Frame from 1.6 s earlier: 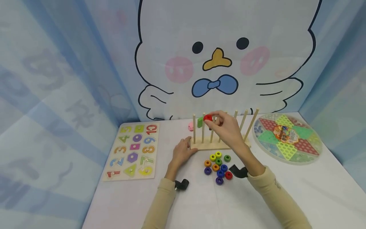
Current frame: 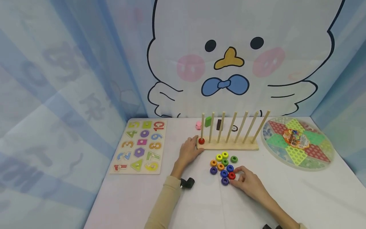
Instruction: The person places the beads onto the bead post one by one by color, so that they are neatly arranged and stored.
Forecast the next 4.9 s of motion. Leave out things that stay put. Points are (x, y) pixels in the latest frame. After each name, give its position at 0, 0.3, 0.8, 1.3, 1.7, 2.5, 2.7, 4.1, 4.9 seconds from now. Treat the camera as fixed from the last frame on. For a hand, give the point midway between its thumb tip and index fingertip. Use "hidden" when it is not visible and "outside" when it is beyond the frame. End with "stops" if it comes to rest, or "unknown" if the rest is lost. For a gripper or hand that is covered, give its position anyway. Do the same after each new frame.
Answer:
red bead: (232, 176) (231, 170) (208, 113) (201, 138) stops
green bead: (234, 159) (234, 159) (234, 159) (234, 159) (234, 158) (220, 114) (214, 112) (210, 141) (210, 141)
green bead: (225, 162) (225, 162) (225, 162) (225, 162) (225, 162) (225, 162) (225, 162) (225, 134) (212, 125)
right hand: (232, 176) (230, 169) (210, 115) (212, 119) (233, 153) (220, 116) (214, 112) (226, 135) (217, 116)

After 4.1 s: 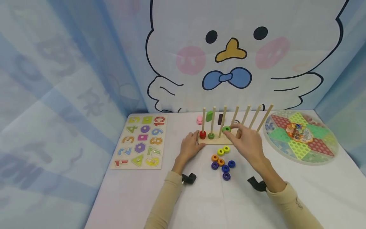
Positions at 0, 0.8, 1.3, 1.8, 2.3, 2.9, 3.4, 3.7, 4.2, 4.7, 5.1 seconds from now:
green bead: (226, 130) (213, 120) (211, 133) stops
yellow bead: (226, 149) (226, 149) (226, 149) (228, 128) (226, 105) (219, 136) stops
yellow bead: (221, 152) (221, 152) (221, 152) (221, 152) (221, 152) (221, 152) (221, 145) (230, 116) (226, 105) (220, 133) (220, 133)
right hand: (227, 131) (218, 110) (227, 147) (229, 129) (227, 106) (222, 144) (221, 144) (230, 118) (227, 107) (230, 135) (230, 163)

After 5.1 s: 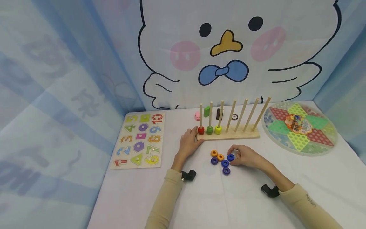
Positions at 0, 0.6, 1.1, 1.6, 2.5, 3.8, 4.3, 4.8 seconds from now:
blue bead: (230, 157) (237, 99) (227, 131) stops
blue bead: (225, 163) (225, 163) (225, 163) (225, 163) (237, 115) (227, 128) stops
orange bead: (221, 157) (221, 157) (221, 157) (221, 157) (221, 157) (221, 156) (248, 108) (246, 101)
right hand: (229, 158) (236, 101) (234, 111) (225, 162) (237, 117) (220, 158) (245, 110) (245, 100)

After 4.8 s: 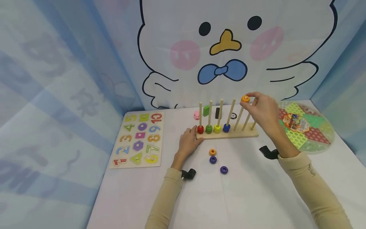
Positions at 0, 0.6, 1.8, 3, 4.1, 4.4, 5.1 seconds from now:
orange bead: (245, 99) (234, 129) stops
orange bead: (213, 152) (213, 152) (246, 97) (236, 125) stops
purple bead: (224, 170) (224, 170) (224, 170) (231, 144) (243, 127) stops
purple bead: (213, 160) (213, 160) (213, 160) (213, 160) (213, 160) (212, 161) (241, 111)
right hand: (244, 99) (215, 148) (245, 97) (229, 145) (220, 145) (212, 161) (241, 113)

